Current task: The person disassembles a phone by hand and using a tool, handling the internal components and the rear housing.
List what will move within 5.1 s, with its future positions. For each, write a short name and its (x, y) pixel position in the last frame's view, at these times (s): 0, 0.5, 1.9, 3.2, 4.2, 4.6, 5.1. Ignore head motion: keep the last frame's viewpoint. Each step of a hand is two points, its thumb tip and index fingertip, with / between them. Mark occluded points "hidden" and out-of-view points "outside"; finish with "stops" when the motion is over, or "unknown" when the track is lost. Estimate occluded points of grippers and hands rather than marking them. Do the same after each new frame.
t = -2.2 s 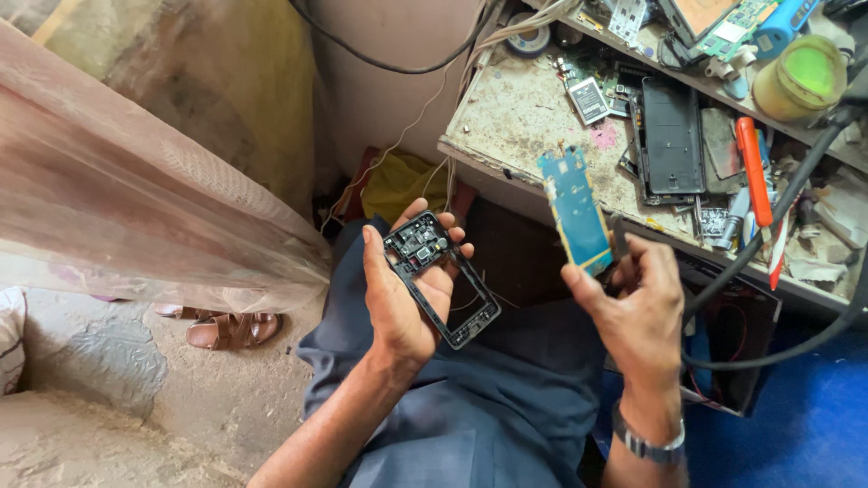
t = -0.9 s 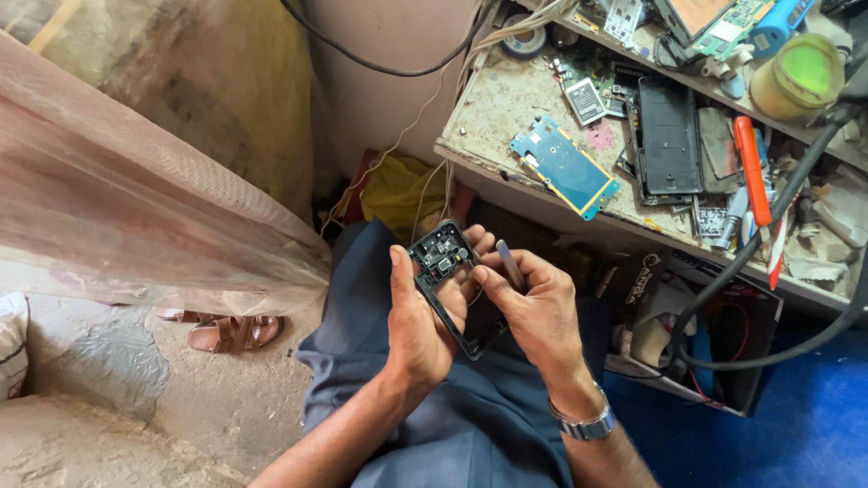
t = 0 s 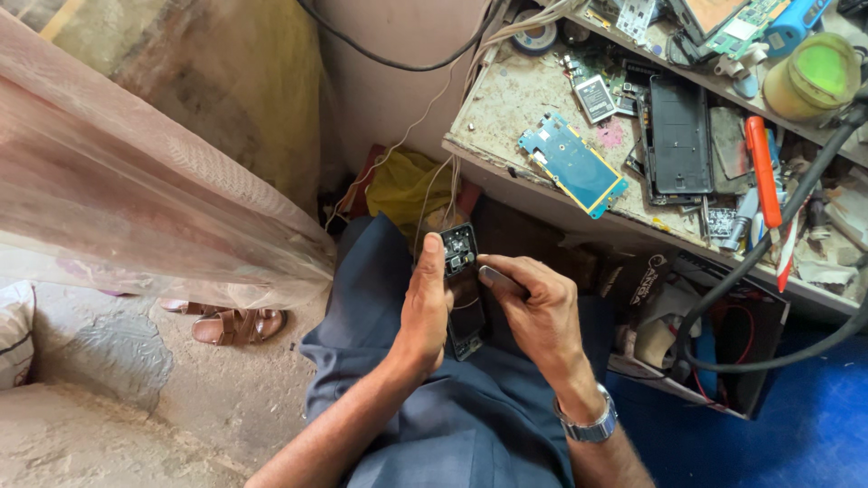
black phone housing frame: (461, 290) (465, 290) (585, 134) (651, 122) (593, 50) (567, 81) (562, 93)
metal tweezers: (503, 282) (583, 277) (628, 120) (689, 114) (726, 96) (693, 106) (675, 99)
left hand: (426, 244)/(464, 246) (429, 238)/(469, 239) (649, 31)/(645, 57) (626, 176)/(684, 21) (581, 5)/(599, 2) (562, 46)/(586, 53) (571, 65)/(576, 53)
right hand: (484, 278)/(485, 258) (543, 258)/(522, 255) (617, 117)/(628, 89) (641, 111)/(632, 97) (709, 68)/(674, 56) (686, 84)/(666, 80) (643, 86)/(647, 74)

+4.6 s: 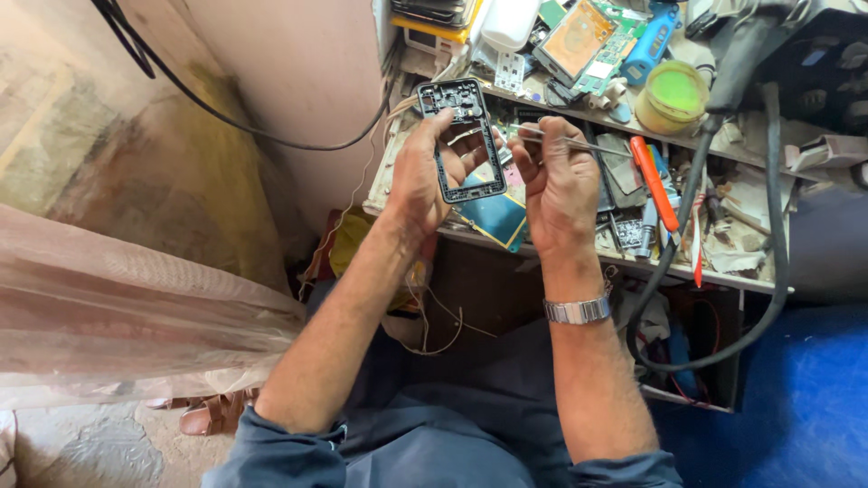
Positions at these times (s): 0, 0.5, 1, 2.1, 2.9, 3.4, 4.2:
black phone housing frame: (461, 140) (460, 150) (460, 149) (457, 138) (479, 156) (532, 157) (556, 141)
metal tweezers: (572, 142) (555, 139) (556, 139) (468, 151) (605, 170) (635, 182) (653, 180)
tiny phone component: hidden hidden hidden hidden (545, 171) (575, 176) hidden
left hand: (447, 113)/(472, 113) (461, 126)/(465, 113) (462, 128)/(464, 113) (464, 140)/(445, 121) (465, 140)/(460, 126) (522, 132)/(494, 87) (528, 126)/(510, 101)
right hand: (560, 126)/(545, 123) (524, 134)/(528, 122) (522, 136)/(524, 124) (475, 147)/(487, 136) (554, 180)/(549, 174) (582, 189)/(582, 177) (618, 196)/(615, 194)

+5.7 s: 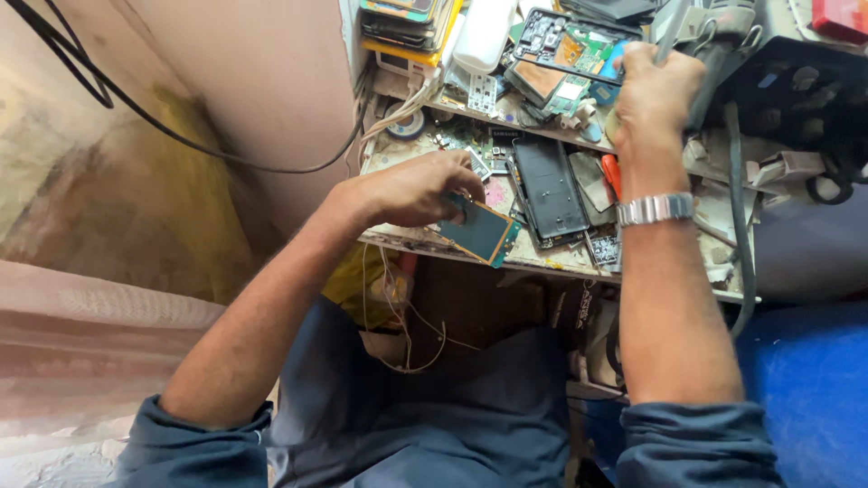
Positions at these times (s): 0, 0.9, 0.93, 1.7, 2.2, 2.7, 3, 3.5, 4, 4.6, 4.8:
blue circuit board: (472, 228) (564, 44) (563, 45) (555, 53) stops
metal tweezers: (670, 34) (640, 171) (636, 177) (594, 218) (556, 225) (541, 230) (530, 235) (506, 241) (502, 235) (549, 220) (522, 240)
tiny phone component: hidden hidden hidden (549, 228) (509, 232) (500, 234) (491, 234) hidden hidden (456, 218) (459, 220)
left hand: (460, 228)/(481, 204) (536, 19)/(544, 8) (539, 18)/(546, 7) (524, 117)/(527, 100) (499, 245)/(498, 230) (491, 244)/(490, 228) (483, 235)/(481, 221) (483, 241)/(476, 225) (489, 260)/(488, 234) (457, 225)/(455, 223) (456, 225)/(454, 224)
right hand: (630, 44)/(622, 56) (605, 191)/(592, 206) (601, 198)/(589, 211) (562, 235)/(555, 230) (518, 242)/(515, 233) (510, 243)/(504, 234) (501, 242)/(498, 232) (491, 235)/(501, 223) (500, 236)/(502, 230) (522, 226)/(498, 223) (488, 240)/(500, 222)

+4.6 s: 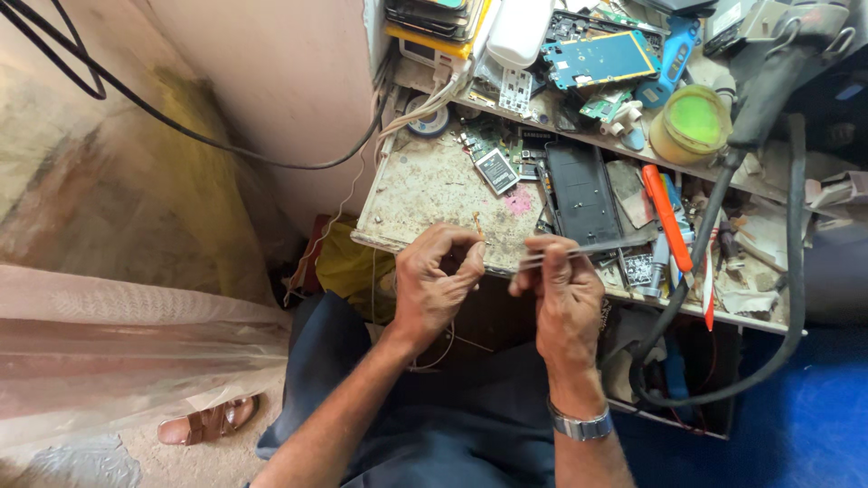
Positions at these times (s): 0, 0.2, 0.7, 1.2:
metal tweezers: (586, 249) (554, 268) (554, 278) (549, 277)
right hand: (555, 254)/(528, 246) (516, 265)/(530, 245) stops

